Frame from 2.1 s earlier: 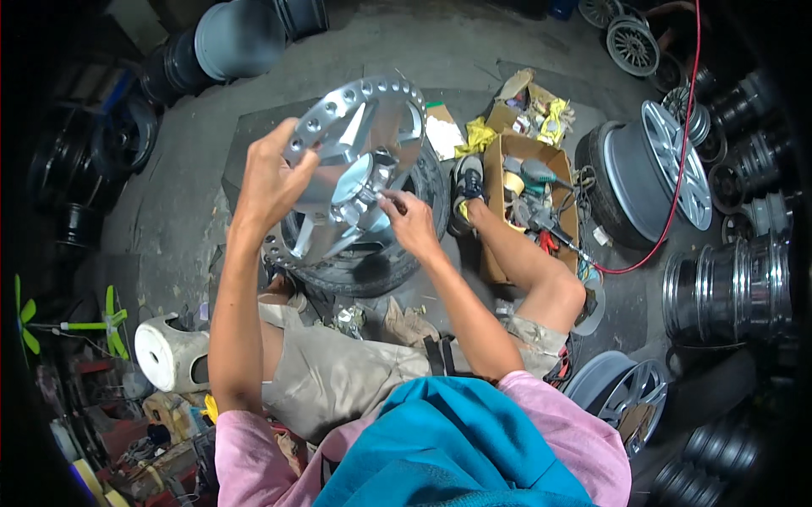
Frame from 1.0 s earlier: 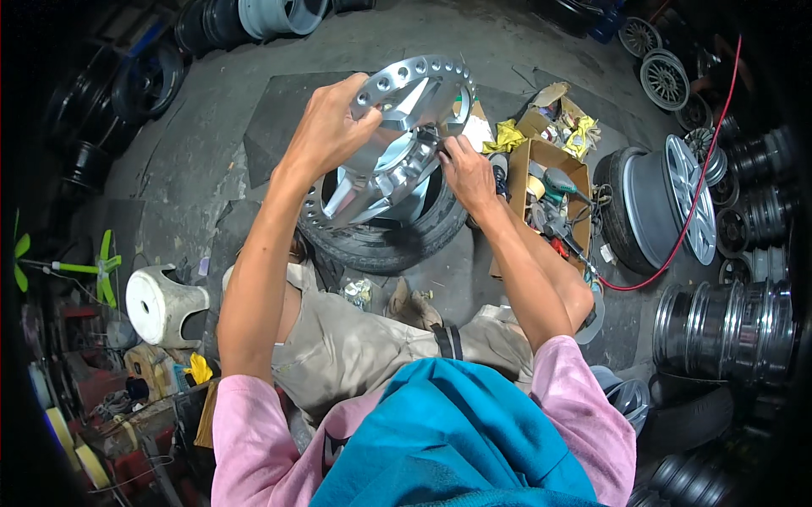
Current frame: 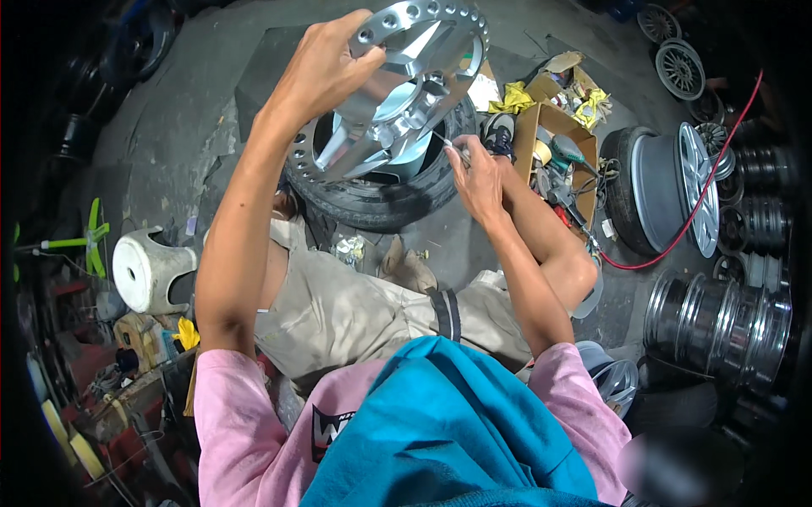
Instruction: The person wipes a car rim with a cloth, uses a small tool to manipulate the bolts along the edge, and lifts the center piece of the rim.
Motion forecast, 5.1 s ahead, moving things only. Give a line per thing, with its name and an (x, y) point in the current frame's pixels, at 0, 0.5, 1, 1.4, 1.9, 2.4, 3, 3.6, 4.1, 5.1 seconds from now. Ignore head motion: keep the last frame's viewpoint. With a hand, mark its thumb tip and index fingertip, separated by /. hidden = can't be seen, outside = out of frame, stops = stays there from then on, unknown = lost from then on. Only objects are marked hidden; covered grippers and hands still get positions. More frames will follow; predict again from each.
silver spoked rim center piece: (391, 95) (388, 97) (386, 99) (384, 101) (382, 105) (380, 109) (388, 112) (384, 112) (386, 117) (387, 119)
small thin metal tool: (443, 139) (449, 121) (445, 113) (442, 100) (442, 103) (445, 117) (434, 133) (423, 146) (432, 130) (423, 139)
right hand: (449, 152)/(461, 145) (456, 128)/(465, 120) (454, 122)/(452, 106) (458, 113)/(445, 97) (454, 114)/(451, 97) (454, 126)/(460, 119) (444, 143)/(448, 143) (427, 153)/(427, 161) (442, 141)/(446, 137) (430, 145)/(431, 151)

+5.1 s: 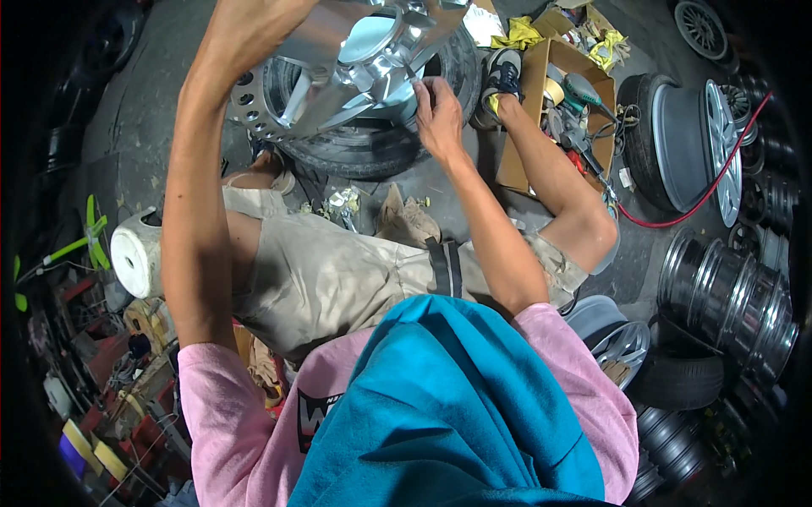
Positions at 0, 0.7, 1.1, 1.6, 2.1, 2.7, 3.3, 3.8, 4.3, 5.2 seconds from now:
silver spoked rim center piece: (349, 57) (348, 52) (353, 48) (336, 52) (328, 48) (333, 50) (337, 57) (335, 59) (342, 60) (346, 65)
small thin metal tool: (412, 76) (421, 82) (431, 74) (436, 62) (399, 61) (401, 49) (413, 51) (417, 48) (405, 74) (396, 84)
right hand: (420, 82)/(423, 89) (421, 93)/(422, 101) (395, 61)/(420, 87) (432, 64)/(440, 58) (407, 76)/(411, 63) (416, 63)/(414, 49) (428, 62)/(422, 48) (431, 56)/(425, 42) (408, 83)/(404, 89) (401, 77)/(399, 69)

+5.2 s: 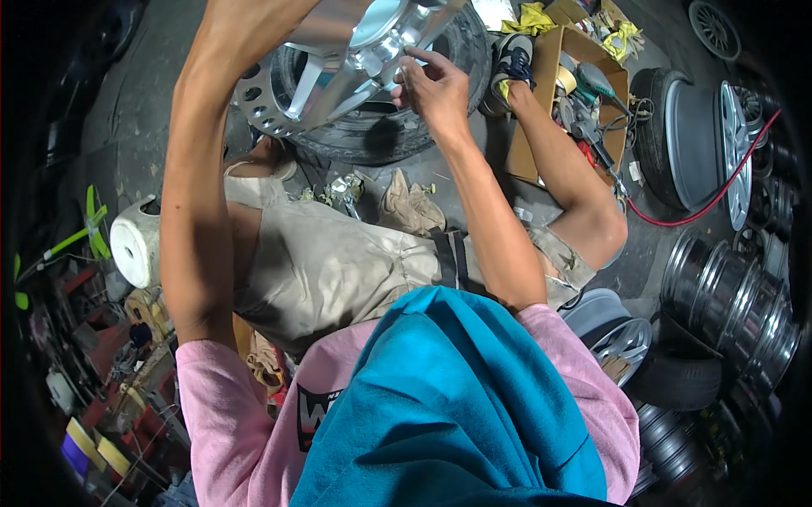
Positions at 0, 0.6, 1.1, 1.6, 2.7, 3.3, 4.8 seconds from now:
small thin metal tool: (402, 68) (412, 62) (408, 70) (387, 73) (423, 67) (413, 62) (381, 80)
right hand: (408, 61)/(406, 53) (414, 54)/(406, 54) (406, 59)/(401, 58) (389, 58)/(390, 54) (413, 74)/(412, 61) (408, 67)/(405, 54) (384, 86)/(382, 96)

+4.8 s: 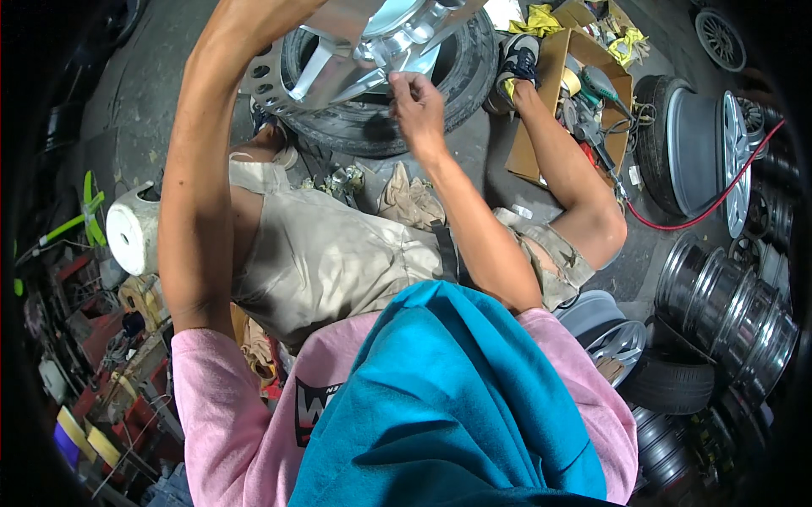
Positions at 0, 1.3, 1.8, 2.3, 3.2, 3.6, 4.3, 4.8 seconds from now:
silver spoked rim center piece: (368, 35) (384, 15) (387, 11) (376, 2) (372, 11) (366, 4) outside outside
small thin metal tool: (390, 72) (465, 51) (465, 15) outside outside outside outside hidden
left hand: outside outside outside (292, 69)/(278, 56) outside outside unknown
right hand: (392, 79)/(389, 89) (471, 28)/(463, 51) outside/(449, 11) outside outside outside outside unknown

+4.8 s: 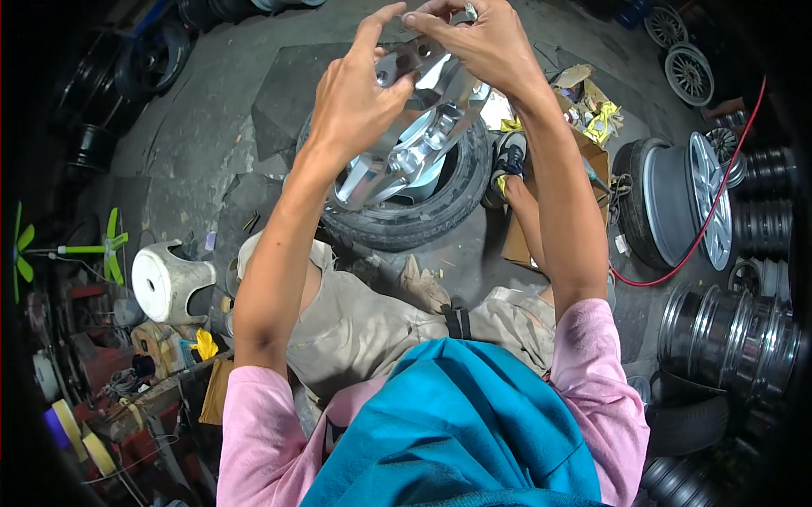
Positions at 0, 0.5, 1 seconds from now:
small thin metal tool: (469, 13) outside hidden
thin strip of tape: (402, 15) (443, 18) (637, 55)
left hand: (409, 69)/outside (415, 74)/(402, 35) (408, 73)/(397, 45)
right hand: (411, 19)/(429, 18) outside (614, 53)/(621, 62)

